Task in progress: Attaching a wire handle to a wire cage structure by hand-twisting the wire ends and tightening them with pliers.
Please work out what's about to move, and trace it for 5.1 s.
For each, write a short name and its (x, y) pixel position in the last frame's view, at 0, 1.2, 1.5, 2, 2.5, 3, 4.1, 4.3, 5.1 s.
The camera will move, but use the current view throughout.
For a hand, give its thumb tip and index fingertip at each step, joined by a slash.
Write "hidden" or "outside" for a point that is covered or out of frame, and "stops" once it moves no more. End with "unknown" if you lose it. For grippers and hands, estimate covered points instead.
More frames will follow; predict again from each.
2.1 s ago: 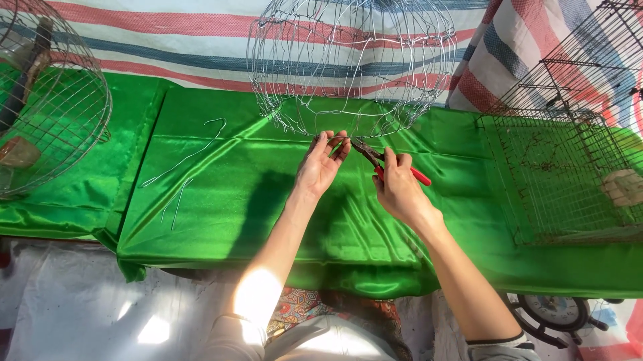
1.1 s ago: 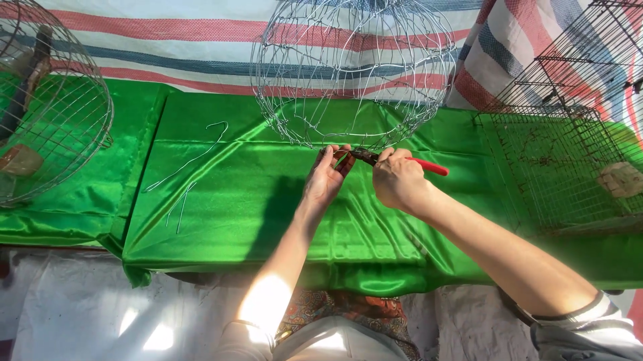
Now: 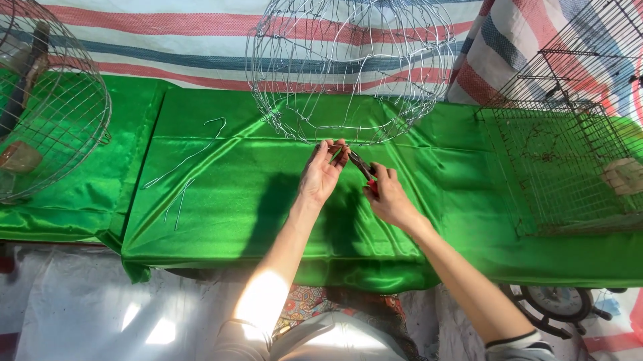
red-handled pliers: (369, 175) (358, 170) (355, 167) (354, 168) (357, 161) (359, 155) (358, 144) stops
left hand: (324, 143)/(330, 140) (322, 138)/(328, 136) (322, 137)/(329, 134) (321, 137)/(327, 135) (320, 135)/(326, 133) (320, 133)/(327, 131) (317, 134)/(324, 133) stops
right hand: (366, 192)/(373, 167) (350, 178)/(363, 152) (348, 177)/(358, 153) (346, 173)/(358, 149) (349, 160)/(359, 139) (353, 149)/(359, 130) (355, 146)/(354, 123) (356, 145)/(353, 123) (355, 140)/(349, 125)

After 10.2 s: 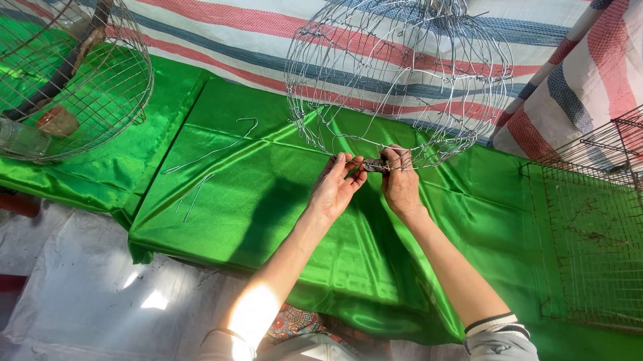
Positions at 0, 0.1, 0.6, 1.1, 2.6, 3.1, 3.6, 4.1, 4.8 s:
red-handled pliers: (385, 168) (385, 169) (384, 169) (383, 169) (401, 230) (404, 244) (406, 253) stops
silver domed wire cage frame: (399, 82) (399, 82) (399, 81) (398, 83) (389, 106) (389, 110) (389, 101) stops
left hand: (342, 154)/(349, 155) (341, 154)/(348, 155) (340, 154)/(348, 156) (341, 155)/(348, 157) (334, 179)/(341, 179) (332, 185)/(340, 183) (332, 178)/(340, 174) stops
right hand: (384, 167)/(382, 153) (386, 168)/(382, 153) (386, 170)/(382, 155) (386, 169)/(381, 156) (402, 240)/(399, 223) (392, 258)/(399, 233) (380, 218)/(402, 193) (373, 209)/(391, 186) (372, 214)/(381, 193)

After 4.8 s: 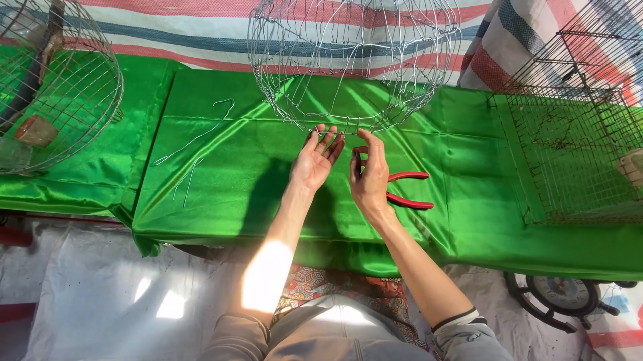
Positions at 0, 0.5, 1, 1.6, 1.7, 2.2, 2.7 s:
silver domed wire cage frame: (355, 50) (353, 51) (354, 55) (352, 61) (351, 62) (348, 84) (351, 94)
left hand: (317, 131)/(322, 126) (316, 135)/(321, 130) (316, 141)/(322, 131) (315, 147)/(322, 140) (314, 148)/(320, 141) (306, 175)/(302, 158) (302, 181)/(296, 168)
right hand: (358, 155)/(362, 132) (387, 151)/(385, 134) (390, 146)/(391, 139) (373, 147)/(367, 137) (372, 147)/(366, 138) (365, 169)/(363, 161) (375, 175)/(375, 171)

